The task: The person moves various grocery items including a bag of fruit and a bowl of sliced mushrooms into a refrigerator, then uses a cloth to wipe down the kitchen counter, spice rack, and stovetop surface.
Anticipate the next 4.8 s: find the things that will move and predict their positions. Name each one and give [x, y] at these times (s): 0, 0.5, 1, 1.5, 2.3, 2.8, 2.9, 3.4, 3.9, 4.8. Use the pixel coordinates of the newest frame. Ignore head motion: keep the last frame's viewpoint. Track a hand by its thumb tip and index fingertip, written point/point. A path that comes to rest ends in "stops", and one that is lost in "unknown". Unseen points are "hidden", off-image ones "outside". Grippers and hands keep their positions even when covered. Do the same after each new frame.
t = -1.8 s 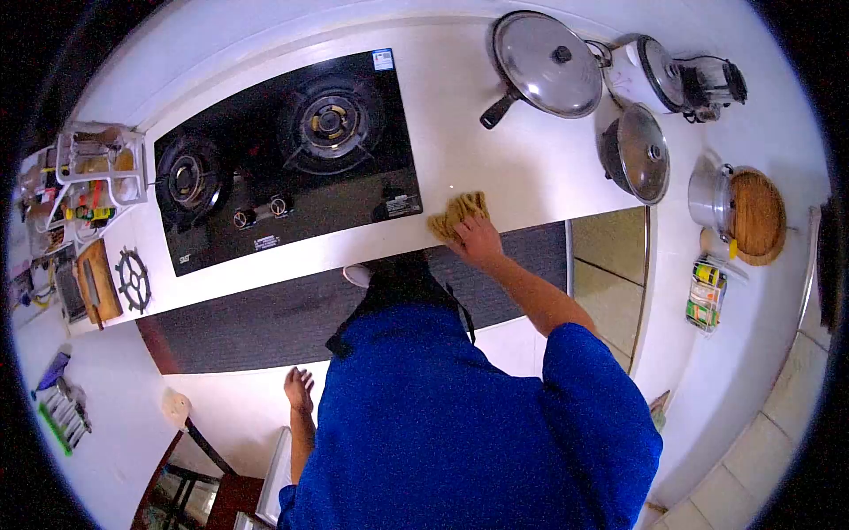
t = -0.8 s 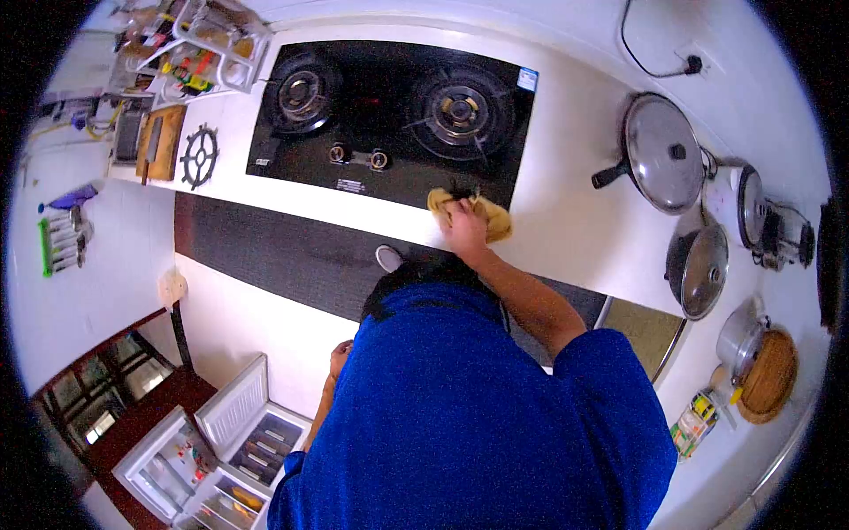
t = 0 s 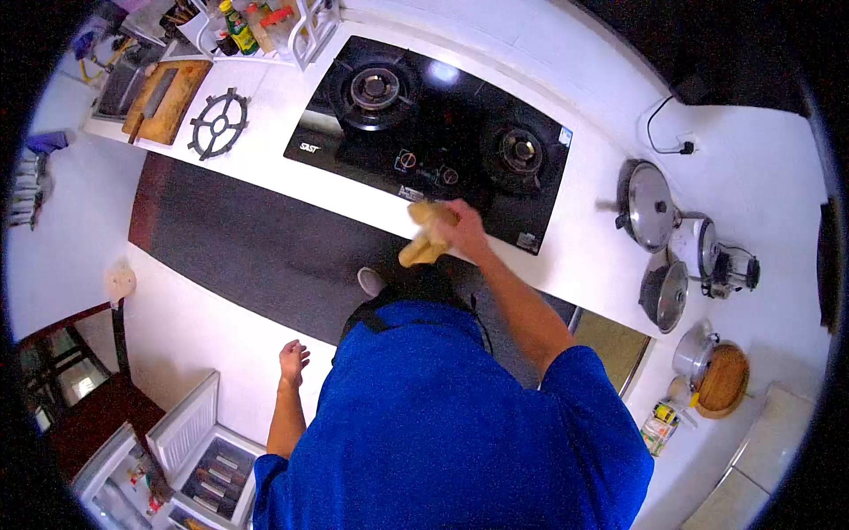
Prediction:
yellow cleaning cloth: [427, 231] [466, 81] [438, 127] [442, 121] [304, 166] [321, 168] [326, 180] [352, 162] [424, 127] [284, 154]
left hand: [300, 344]/[300, 339] [327, 371]/[325, 369] [330, 342]/[329, 339] [343, 370]/[342, 369] [327, 377]/[326, 374] [343, 389]/[344, 387] [335, 385]/[337, 383] [332, 381]/[333, 380] [298, 352]/[299, 347] [335, 385]/[334, 382]
right hand: [438, 220]/[441, 205] [469, 74]/[471, 69] [447, 127]/[447, 116] [439, 132]/[443, 117] [304, 151]/[301, 145] [328, 180]/[321, 162] [331, 178]/[324, 160] [351, 179]/[338, 163] [437, 143]/[434, 129] [298, 170]/[285, 152]

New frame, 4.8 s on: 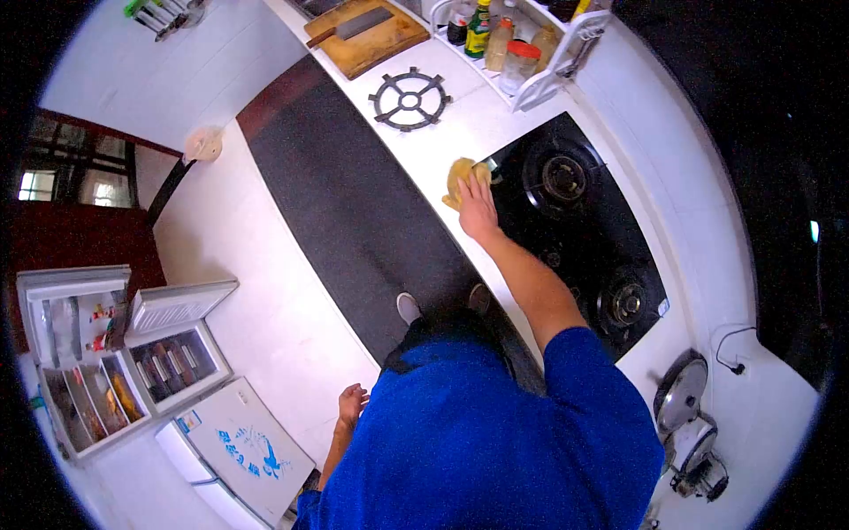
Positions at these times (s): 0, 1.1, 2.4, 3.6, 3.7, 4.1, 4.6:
yellow cleaning cloth: [464, 182] [482, 194] [573, 334] [554, 305] [566, 330] [580, 324] [576, 328]
left hand: [362, 389]/[360, 384] [341, 384]/[340, 382] [364, 342]/[362, 338] [356, 345]/[354, 339] [352, 341]/[349, 334] [347, 345]/[346, 338] [359, 336]/[357, 328]
right hand: [468, 205]/[466, 180] [473, 224]/[469, 203] [559, 347]/[565, 327] [542, 321]/[546, 296] [555, 342]/[561, 320] [574, 314]/[597, 291] [577, 319]/[590, 295]

